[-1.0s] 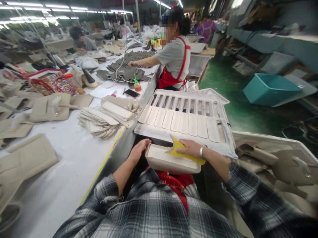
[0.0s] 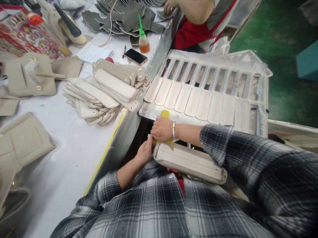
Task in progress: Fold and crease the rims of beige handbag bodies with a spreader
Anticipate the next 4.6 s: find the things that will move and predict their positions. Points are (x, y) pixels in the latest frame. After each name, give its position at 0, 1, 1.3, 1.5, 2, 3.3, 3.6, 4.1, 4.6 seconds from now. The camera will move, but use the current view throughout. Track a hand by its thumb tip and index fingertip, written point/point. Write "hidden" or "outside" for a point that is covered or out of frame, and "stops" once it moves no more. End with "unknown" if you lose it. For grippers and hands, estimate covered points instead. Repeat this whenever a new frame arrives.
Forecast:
beige handbag body: (189, 163) (188, 182) (193, 187) (195, 184) (192, 178) (200, 167) (195, 171) (196, 183) (188, 161)
yellow plastic spreader: (166, 127) (213, 175) (190, 190) (176, 185) (154, 170) (164, 164) (170, 179) (85, 156) (86, 153)
left hand: (152, 136)/(159, 141) (162, 147)/(164, 145) (160, 145)/(167, 147) (153, 140)/(167, 142) (146, 139)/(164, 140) (180, 143)/(172, 137) (143, 151)/(149, 145) (94, 151)/(91, 151) (159, 148)/(163, 140)
right hand: (150, 137)/(156, 135) (210, 166)/(208, 168) (191, 183)/(192, 187) (179, 180)/(179, 184) (159, 170)/(156, 172) (163, 164)/(161, 169) (171, 181)/(169, 186) (160, 193)/(156, 189) (229, 165)/(212, 157)

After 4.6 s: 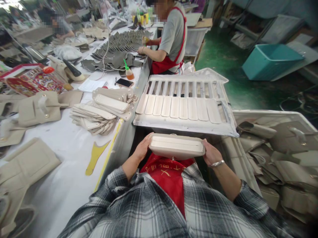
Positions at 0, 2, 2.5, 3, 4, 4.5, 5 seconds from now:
beige handbag body: (177, 146) hidden hidden hidden (164, 143) stops
beige studded base panel: hidden (94, 112) (63, 104) (51, 122) outside (26, 160) (162, 172)
beige base panel with white backing: hidden hidden hidden (90, 141) (90, 154) (97, 138) (97, 138)
left hand: (151, 137)/(154, 133) (117, 123)/(116, 116) (47, 96)/(52, 98) (22, 111)/(22, 112) outside (15, 180)/outside (147, 154)/(145, 148)

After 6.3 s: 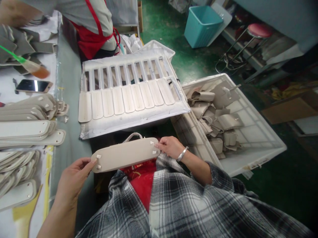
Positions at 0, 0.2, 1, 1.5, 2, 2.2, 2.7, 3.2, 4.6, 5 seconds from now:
beige handbag body: (130, 139) (130, 139) (130, 139) (132, 140) (127, 144) (127, 142) (128, 140) (136, 137) (147, 140) (146, 136)
beige studded base panel: (126, 155) (126, 154) (127, 154) (133, 151) (126, 155) (126, 155) (126, 153) (126, 155) (122, 155) (120, 155)
right hand: (155, 145)/(160, 150) (156, 145)/(160, 149) (156, 145)/(161, 149) (155, 145)/(161, 150) (156, 145)/(161, 149) (158, 145)/(161, 149) (158, 144)/(162, 148) (144, 142)/(151, 137) (105, 170)/(105, 148) (96, 174)/(95, 150)

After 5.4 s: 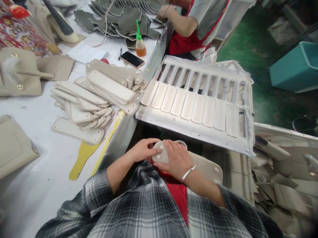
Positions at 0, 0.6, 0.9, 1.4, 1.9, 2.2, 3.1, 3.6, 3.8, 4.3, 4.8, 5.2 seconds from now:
beige handbag body: (187, 152) (186, 157) (183, 153) (189, 151) (188, 151) (187, 150) (184, 152) (186, 154) (185, 153) (190, 158) (190, 153) (194, 154)
beige studded base panel: (188, 163) (185, 164) (182, 162) (188, 164) (187, 163) (187, 162) (181, 162) (184, 162) (183, 162) (188, 165) (186, 164) (188, 164)
left hand: (162, 151)/(163, 143) (161, 152)/(162, 145) (161, 152)/(161, 145) (167, 152)/(165, 145) (166, 150)/(165, 143) (165, 149)/(165, 144) (160, 147)/(162, 140) (174, 171)/(176, 149) (172, 171)/(177, 149) (183, 178)/(186, 154) (205, 184)/(206, 162) (212, 190)/(215, 163)
right hand: (156, 163)/(162, 142) (156, 168)/(162, 143) (177, 175)/(181, 150) (168, 172)/(173, 148) (167, 168)/(171, 148) (160, 168)/(166, 145) (175, 176)/(174, 148) (187, 179)/(188, 154) (186, 179)/(188, 152) (196, 172)/(194, 154) (206, 172)/(202, 160) (222, 178)/(211, 165)

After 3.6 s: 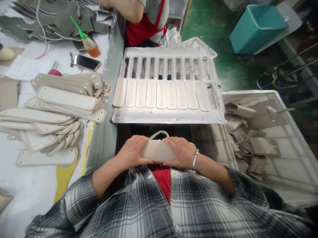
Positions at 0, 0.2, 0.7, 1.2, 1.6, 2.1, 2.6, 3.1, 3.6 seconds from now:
beige handbag body: (159, 143) (160, 142) (164, 145) (164, 140) (167, 141) (166, 161) (168, 164) (169, 146) (166, 144)
beige studded base panel: (159, 151) (159, 151) (164, 152) (163, 151) (164, 152) (164, 153) (168, 156) (169, 152) (165, 152)
left hand: (151, 162)/(150, 142) (151, 163)/(151, 141) (162, 166)/(160, 143) (182, 163)/(179, 144) (188, 166)/(186, 142) (189, 155)/(185, 145) (170, 144)/(162, 143) (167, 164)/(167, 144) (168, 158)/(165, 143)
right hand: (164, 165)/(162, 142) (164, 165)/(162, 141) (171, 156)/(169, 140) (180, 152)/(177, 143) (193, 153)/(185, 144) (190, 154)/(186, 144) (183, 159)/(184, 141) (175, 165)/(174, 144) (171, 149)/(172, 143)

